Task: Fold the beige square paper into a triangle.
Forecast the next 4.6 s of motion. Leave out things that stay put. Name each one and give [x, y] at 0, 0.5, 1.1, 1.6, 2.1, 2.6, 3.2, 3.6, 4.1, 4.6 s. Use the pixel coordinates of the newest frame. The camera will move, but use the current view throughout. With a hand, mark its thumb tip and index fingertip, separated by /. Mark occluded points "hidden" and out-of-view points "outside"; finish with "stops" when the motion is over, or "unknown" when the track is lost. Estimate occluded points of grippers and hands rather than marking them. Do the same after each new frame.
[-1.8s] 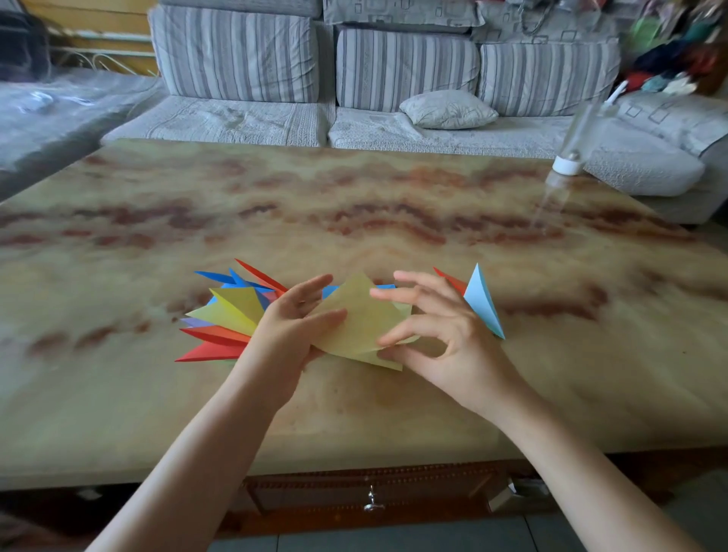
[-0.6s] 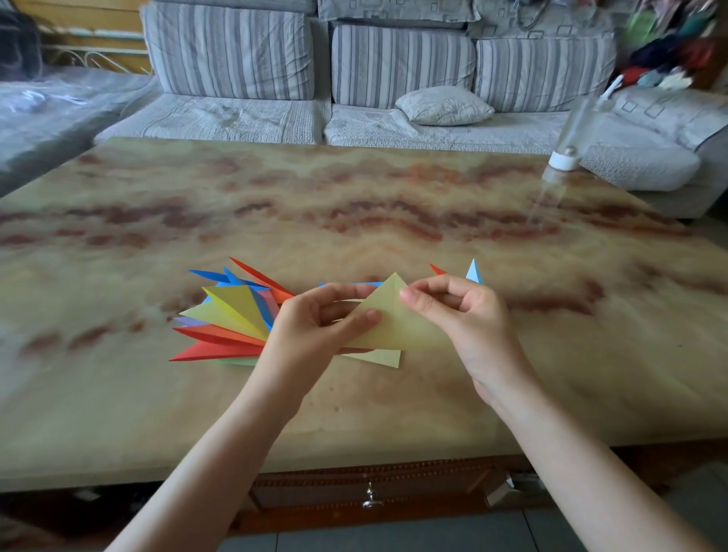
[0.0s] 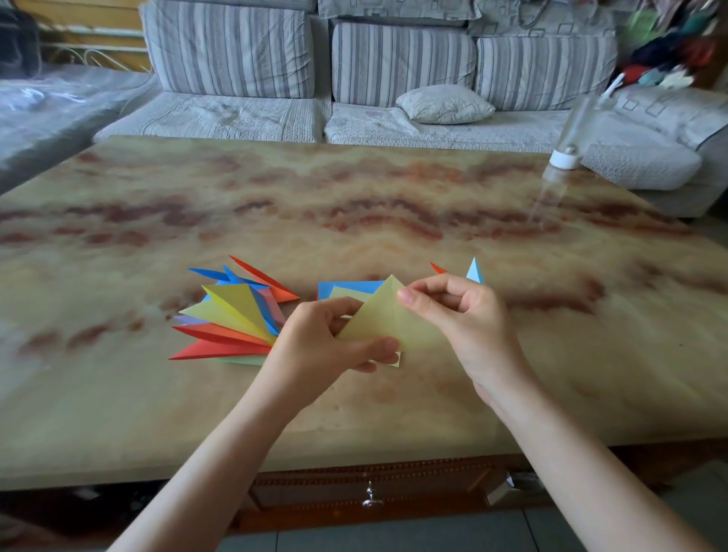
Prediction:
beige square paper: [394, 319] [389, 314] [374, 285] [364, 277] [380, 283] [409, 265] [367, 326] [360, 310] [374, 319] [377, 327]
left hand: [397, 347]/[392, 326] [394, 339]/[386, 321] [384, 307]/[374, 299] [371, 298]/[364, 294] [391, 307]/[377, 299] [361, 313]/[352, 302] [347, 296]/[347, 277] [353, 312]/[356, 276] [361, 292]/[380, 290] [372, 303]/[376, 287]
right hand: [399, 290]/[404, 295] [404, 282]/[405, 289] [388, 306]/[390, 316] [440, 269]/[432, 275] [387, 303]/[392, 312] [420, 276]/[425, 292] [393, 320]/[385, 323] [373, 329]/[371, 325] [386, 312]/[390, 305] [383, 308]/[377, 317]

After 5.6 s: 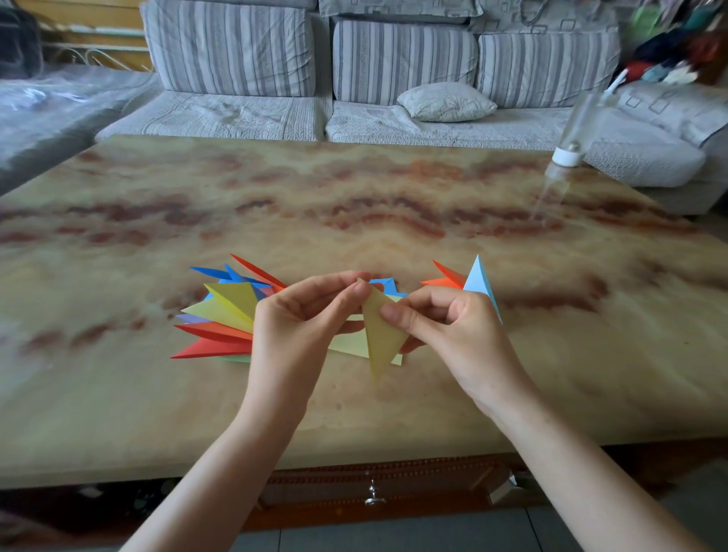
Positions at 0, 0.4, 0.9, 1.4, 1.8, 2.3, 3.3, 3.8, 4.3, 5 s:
beige square paper: [382, 328] [383, 326] [384, 315] [384, 314] [384, 313] [384, 310] [362, 336] [329, 309] [366, 339] [356, 320]
left hand: [366, 287]/[368, 275] [373, 289]/[372, 271] [357, 284]/[362, 276] [353, 286]/[358, 277] [348, 286]/[351, 277] [345, 285]/[352, 283] [358, 293]/[356, 308] [318, 267]/[320, 284] [366, 296]/[366, 314] [341, 274]/[342, 295]
right hand: [384, 309]/[383, 316] [386, 308]/[386, 317] [391, 309]/[382, 305] [397, 299]/[385, 297] [399, 293]/[381, 295] [397, 299]/[390, 301] [376, 340]/[373, 346] [392, 349]/[383, 357] [371, 324]/[371, 329] [396, 341]/[398, 353]

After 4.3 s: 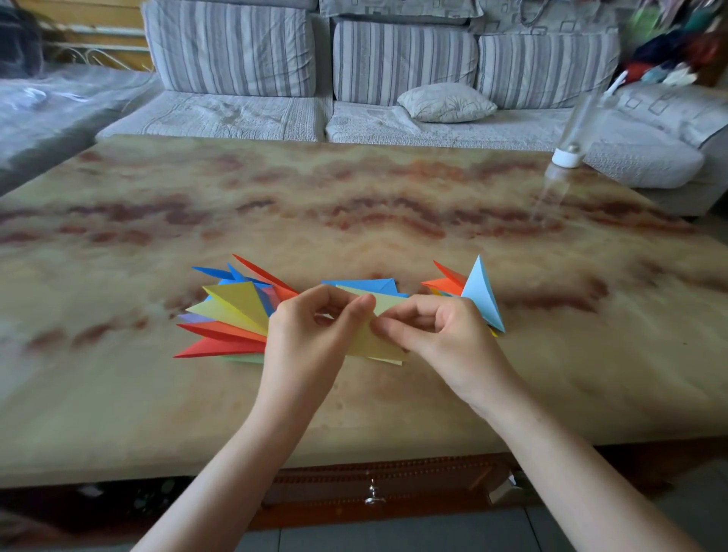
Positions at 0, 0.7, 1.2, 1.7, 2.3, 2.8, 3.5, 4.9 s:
beige square paper: [367, 339] [357, 320] [378, 340] [481, 281] [471, 325] hidden hidden hidden
beige square paper: [384, 305] [384, 305] [384, 305] [384, 305] [380, 319] [390, 309] [361, 315] [402, 321]
left hand: [367, 296]/[367, 314] [342, 274]/[344, 295] [379, 295]/[376, 317] [392, 349]/[381, 298] [393, 341]/[381, 343] [376, 307]/[381, 304] [347, 303]/[327, 263] [387, 317]/[391, 294]
right hand: [373, 324]/[372, 328] [397, 340]/[399, 352] [388, 335]/[394, 329] [502, 284]/[502, 279] [479, 332]/[492, 336] [398, 346]/[400, 308] [393, 323]/[395, 333] [408, 291]/[411, 293]

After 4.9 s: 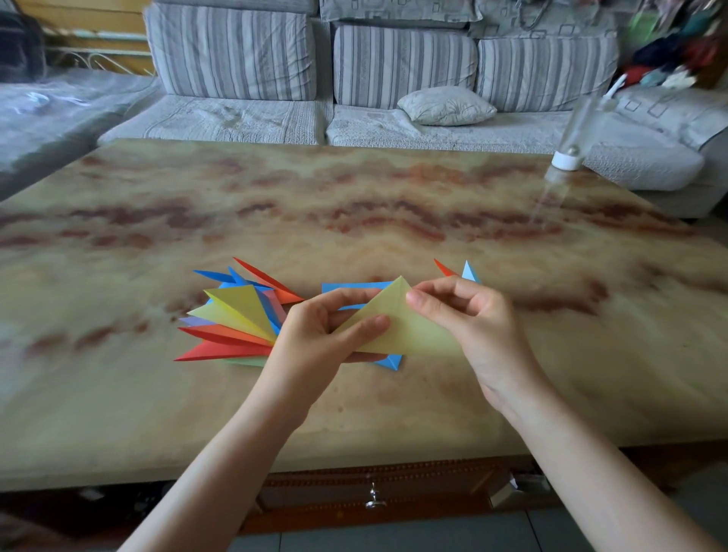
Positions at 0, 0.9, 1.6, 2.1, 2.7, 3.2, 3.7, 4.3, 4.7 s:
beige square paper: [402, 324] [396, 325] [375, 286] [377, 279] [367, 282] [351, 279] [376, 294] [387, 289] [432, 269]
left hand: [387, 320]/[392, 297] [398, 352]/[394, 342] [387, 305]/[379, 302] [389, 304]/[384, 300] [381, 304]/[375, 301] [363, 299]/[358, 295] [386, 317]/[381, 317] [384, 322]/[377, 319] [342, 315]/[338, 304]
right hand: [408, 294]/[411, 296] [403, 300]/[406, 302] [391, 318]/[390, 319] [403, 300]/[409, 304] [423, 284]/[420, 285] [455, 266]/[455, 273] [393, 308]/[395, 318] [403, 292]/[406, 309] [454, 270]/[446, 281]

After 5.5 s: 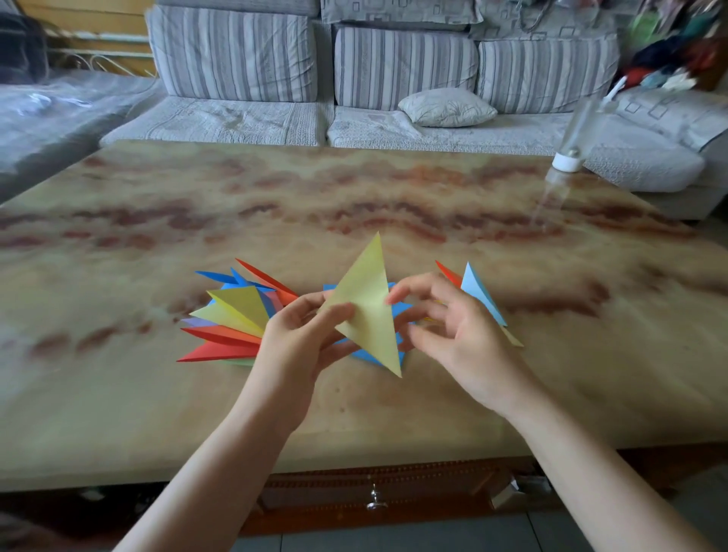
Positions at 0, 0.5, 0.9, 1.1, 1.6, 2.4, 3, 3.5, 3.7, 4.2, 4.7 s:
beige square paper: [367, 305] [394, 296] [388, 331] [384, 328] [395, 328] [399, 316] [397, 317] [392, 312] [393, 315] [379, 354] [369, 340]
left hand: [351, 306]/[358, 297] [371, 309]/[396, 318] [373, 298]/[371, 278] [370, 300]/[365, 281] [365, 294]/[367, 287] [365, 295]/[362, 300] [361, 296]/[360, 301] [351, 293]/[351, 300] [353, 295]/[353, 301] [384, 310]/[384, 322] [363, 295]/[365, 311]
right hand: [401, 326]/[387, 306] [410, 296]/[410, 292] [393, 314]/[392, 302] [394, 313]/[391, 299] [390, 313]/[388, 315] [403, 302]/[395, 302] [406, 296]/[397, 302] [402, 301]/[392, 309] [402, 305]/[397, 310] [377, 327]/[371, 336] [381, 336]/[377, 349]

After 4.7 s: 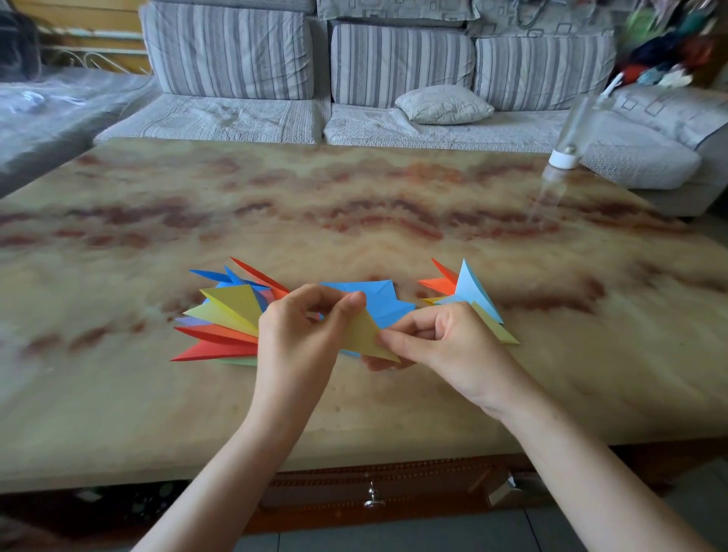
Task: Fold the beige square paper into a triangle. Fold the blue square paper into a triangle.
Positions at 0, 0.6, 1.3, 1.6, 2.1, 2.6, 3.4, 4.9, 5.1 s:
beige square paper: [364, 338] [364, 332] [355, 317] [391, 339] [373, 331] [382, 335] [451, 356] [433, 357] [433, 357]
blue square paper: [386, 315] [386, 315] [386, 315] [386, 315] [386, 315] [386, 315] [373, 328] [369, 313] [367, 311]
left hand: [358, 293]/[360, 309] [354, 288]/[355, 305] [339, 274]/[345, 293] [388, 300]/[392, 310] [361, 287]/[367, 306] [378, 294]/[380, 315] [361, 326]/[332, 286] [339, 281]/[343, 272] [334, 279]/[343, 274]
right hand: [376, 335]/[373, 347] [386, 340]/[383, 353] [418, 330]/[411, 343] [388, 316]/[391, 315] [398, 333]/[394, 339] [425, 323]/[422, 321] [472, 357]/[497, 354] [442, 329]/[379, 297] [431, 348]/[373, 316]

